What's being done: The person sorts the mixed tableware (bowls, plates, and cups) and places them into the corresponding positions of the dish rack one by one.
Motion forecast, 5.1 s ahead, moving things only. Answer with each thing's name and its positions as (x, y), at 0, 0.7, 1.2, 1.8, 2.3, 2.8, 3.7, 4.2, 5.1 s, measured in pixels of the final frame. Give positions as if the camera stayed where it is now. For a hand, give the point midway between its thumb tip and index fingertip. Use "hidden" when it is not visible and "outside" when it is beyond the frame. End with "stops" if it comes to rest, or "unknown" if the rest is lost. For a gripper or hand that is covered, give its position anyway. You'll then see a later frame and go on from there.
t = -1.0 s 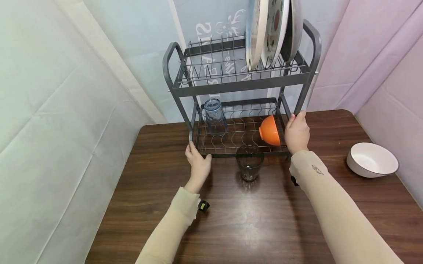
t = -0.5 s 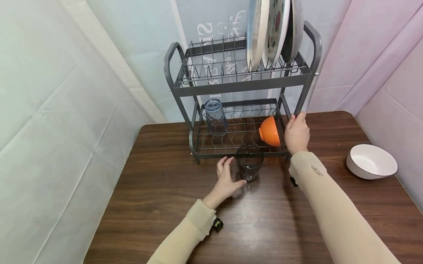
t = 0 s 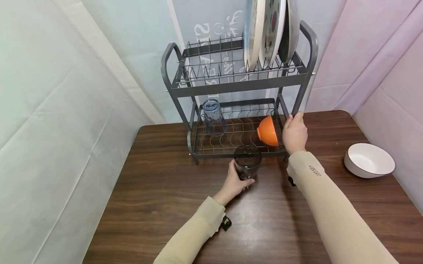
smoky gray drinking glass: (247, 162) (243, 161) (243, 158) (239, 142) (236, 127) (240, 116) (245, 105) (244, 107) (244, 108)
left hand: (249, 169) (249, 171) (249, 167) (241, 151) (235, 139) (234, 124) (242, 93) (248, 95) (251, 98)

